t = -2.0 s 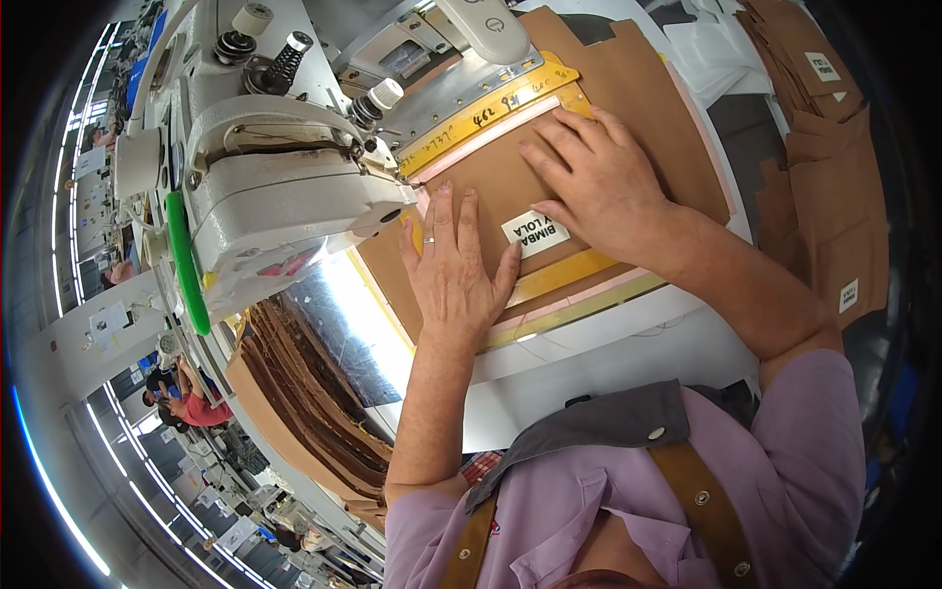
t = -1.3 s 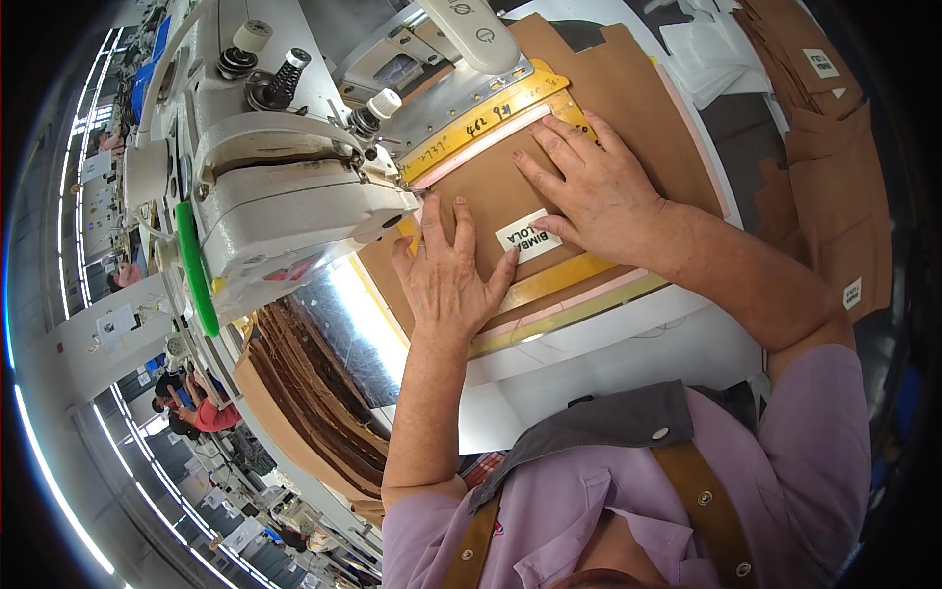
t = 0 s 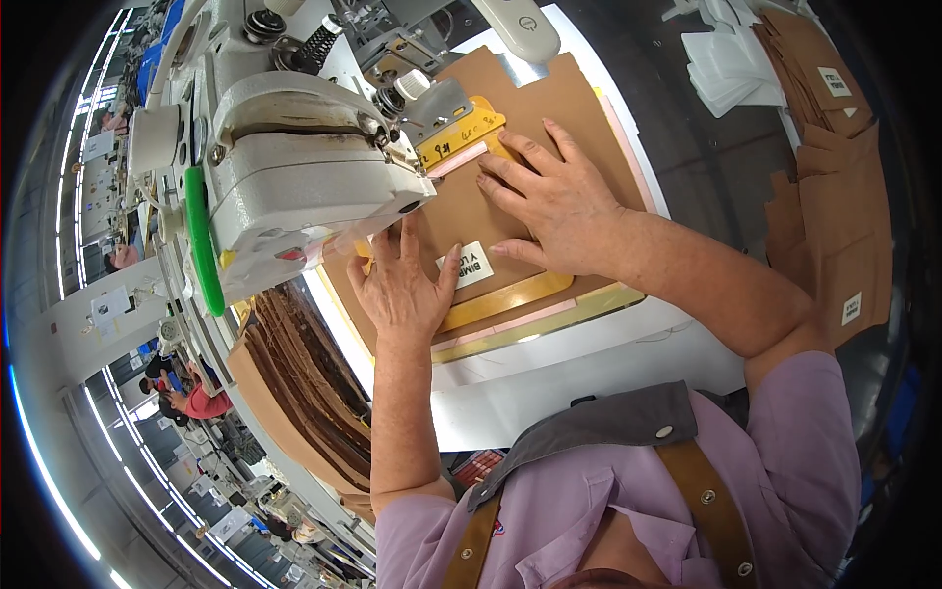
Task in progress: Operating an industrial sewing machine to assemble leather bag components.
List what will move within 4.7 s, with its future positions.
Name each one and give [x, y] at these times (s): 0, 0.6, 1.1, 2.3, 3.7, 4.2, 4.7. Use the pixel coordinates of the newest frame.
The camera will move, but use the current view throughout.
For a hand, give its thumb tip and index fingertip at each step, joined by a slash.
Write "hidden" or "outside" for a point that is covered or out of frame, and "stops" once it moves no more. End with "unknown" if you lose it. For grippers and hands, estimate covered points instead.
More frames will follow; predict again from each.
brown panel with labeled pocket: [478, 228] [460, 233] [455, 240] [446, 237] [435, 216] [448, 172] [431, 176]
left hand: [452, 251]/[405, 208] [441, 252]/[391, 220] [475, 239]/[460, 189] [482, 245]/[461, 191] [469, 256]/[458, 214] [451, 235]/[426, 199] [439, 338]/[392, 317]
right hand: [498, 247]/[491, 176] [491, 250]/[474, 190] [496, 254]/[475, 203] [528, 308]/[513, 283] [489, 256]/[463, 219] [486, 216]/[457, 170] [473, 199]/[447, 158]

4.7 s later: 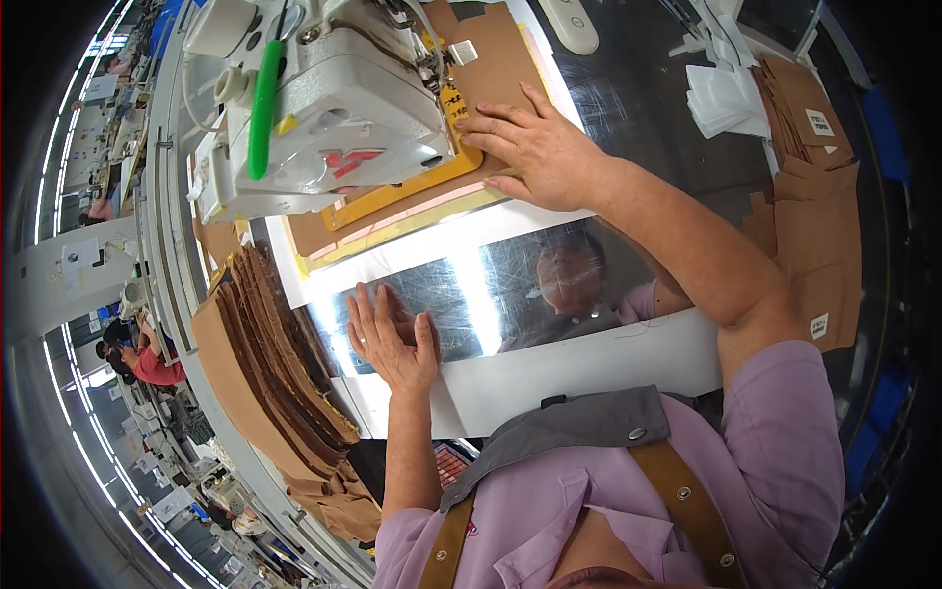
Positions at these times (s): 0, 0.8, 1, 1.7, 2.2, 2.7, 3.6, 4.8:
brown panel with labeled pocket: [449, 147] [437, 129] [466, 104] [501, 82] [514, 81] [537, 245] [727, 285] [798, 270]
left hand: [426, 315]/[380, 288] [403, 306]/[365, 284] [402, 304]/[367, 281] [419, 241]/[381, 213] [424, 183]/[423, 175] [469, 363]/[438, 328] [606, 342]/[594, 340] [506, 382]/[499, 367]
right hand: [487, 176]/[468, 134] [494, 174]/[496, 101] [539, 151]/[557, 81] [619, 119]/[638, 81] [628, 125]/[632, 97] [672, 270]/[704, 229] [827, 264]/[833, 244] [748, 239]/[762, 210]

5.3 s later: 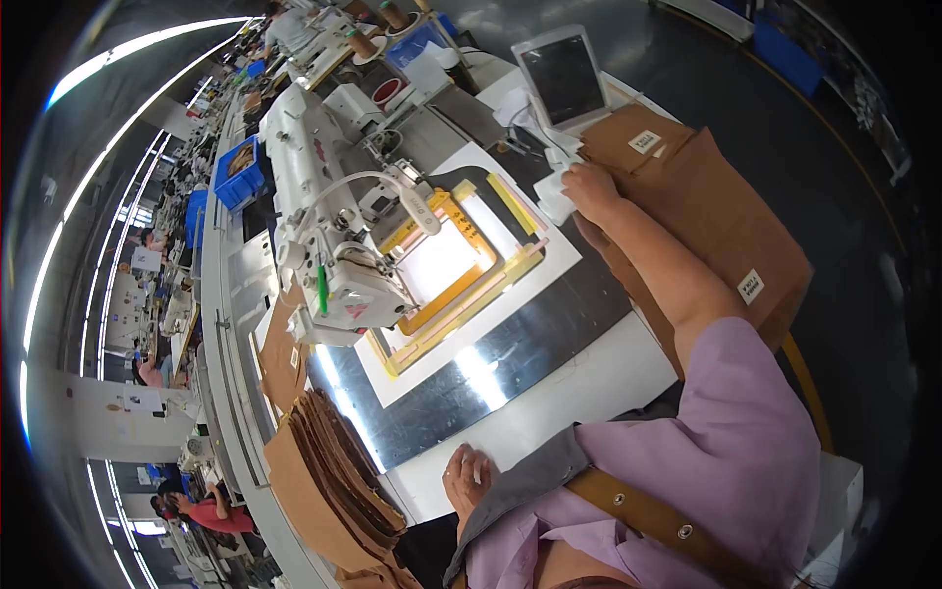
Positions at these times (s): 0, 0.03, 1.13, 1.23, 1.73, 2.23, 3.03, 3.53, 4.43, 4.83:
thin white strip: [556, 194] [554, 192] [491, 354] [494, 350] [466, 359] [481, 342] [466, 342] [466, 315] [462, 278] hidden
left hand: [478, 464]/[468, 455] [480, 461]/[470, 452] [477, 365]/[479, 365] [470, 367]/[471, 369] [442, 367]/[443, 367] [449, 355]/[455, 359] [427, 366]/[428, 373] [449, 348]/[438, 335] [477, 328]/[442, 303] [478, 326]/[440, 301]
right hand: [557, 195]/[562, 189] [562, 192]/[566, 189] [489, 363]/[469, 343] [485, 366]/[474, 349] [474, 356]/[487, 348] [502, 326]/[519, 318] [508, 303]/[497, 281] [506, 332]/[492, 295] [493, 307]/[494, 270] [496, 303]/[495, 267]

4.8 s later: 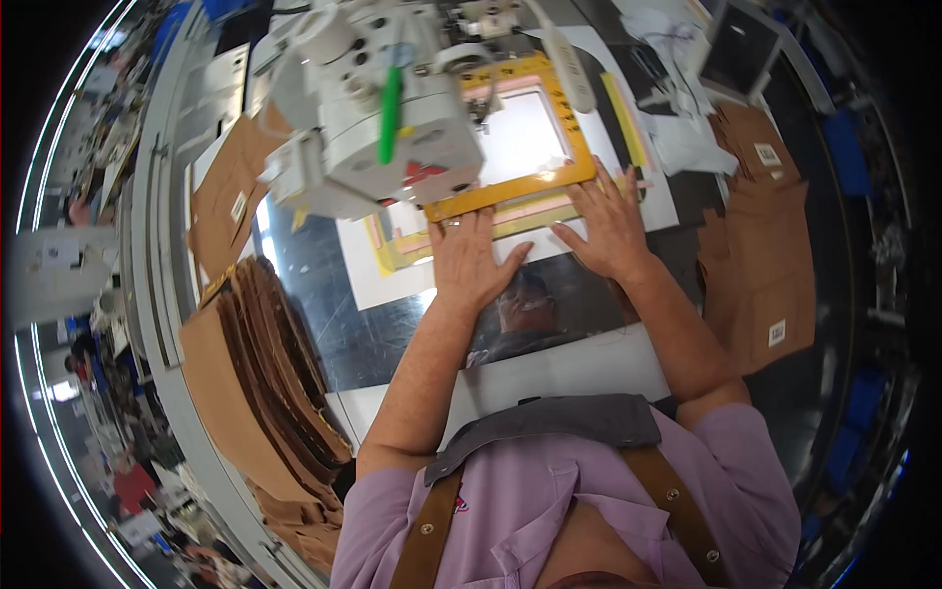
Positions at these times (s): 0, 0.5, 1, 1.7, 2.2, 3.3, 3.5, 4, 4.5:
plain brown panel: [230, 395] [230, 395] [230, 395] [230, 395] [245, 406] [358, 349] [514, 347] [549, 346] [544, 326]
left hand: [532, 243]/[491, 191] [559, 227]/[514, 175] [551, 207]/[501, 162] [363, 389]/[333, 377] [266, 395]/[266, 393] [443, 336]/[448, 331] [551, 377]/[550, 361] [498, 347]/[456, 313] [426, 300]/[412, 300]
right hand: [561, 225]/[575, 182] [570, 200]/[580, 166] [574, 171]/[609, 148] [580, 169]/[626, 142] [590, 138]/[629, 126] [614, 292]/[617, 254] [652, 294]/[662, 258] [578, 269]/[579, 232] [631, 258]/[634, 251]

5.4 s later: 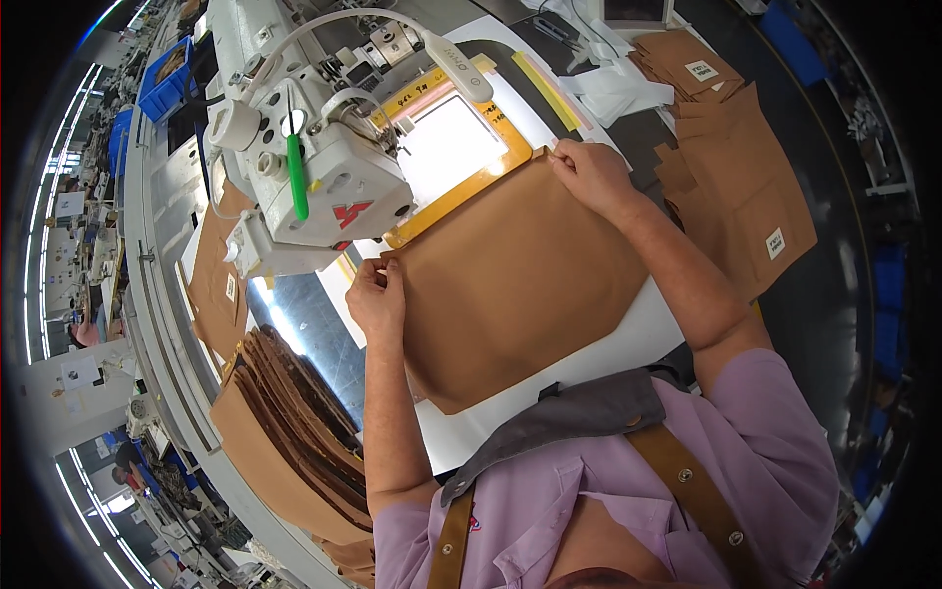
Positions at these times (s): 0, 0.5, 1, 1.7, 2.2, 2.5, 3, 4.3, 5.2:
plain brown panel: [512, 280] [495, 233] [465, 180] [461, 159] [457, 157] [448, 152] stops
left hand: [391, 262]/[387, 269] [364, 236]/[353, 229] [328, 230]/[317, 227] [416, 291]/[376, 267] [412, 288]/[378, 263] [418, 281]/[383, 256] unknown
right hand: [551, 161]/[561, 164] [509, 115]/[522, 118] [456, 56]/[466, 55] [572, 172]/[565, 130] [569, 164]/[566, 126] [582, 164]/[571, 132] [587, 153]/[577, 128] [576, 178]/[567, 145] [594, 140]/[591, 119]

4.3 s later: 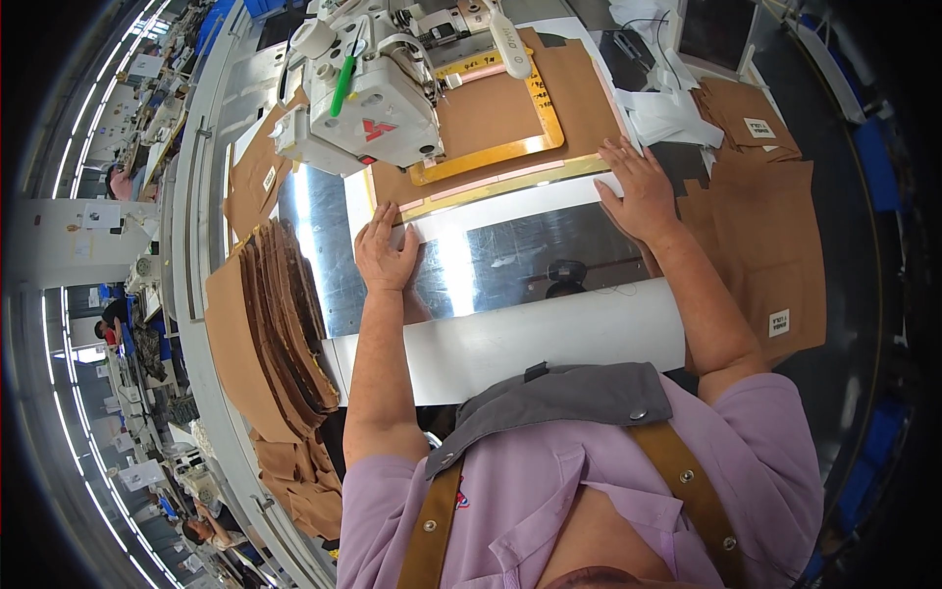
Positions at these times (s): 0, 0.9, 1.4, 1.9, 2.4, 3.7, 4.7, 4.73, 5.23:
small brown labeled pocket piece: [745, 119] [745, 119] [744, 116] [748, 119] [562, 229] [485, 145] [490, 136] stops
left hand: [407, 231]/[392, 207] [394, 229]/[383, 211] [390, 231]/[383, 217] [392, 232]/[385, 216] [509, 223]/[493, 198] [400, 126]/[395, 121] [421, 113]/[414, 115] stops
right hand: [602, 184]/[603, 151] [628, 154]/[632, 134] [725, 144]/[734, 140] [749, 131]/[750, 131] [536, 241]/[538, 222] [445, 112]/[444, 99] [526, 78]/[530, 81] stops

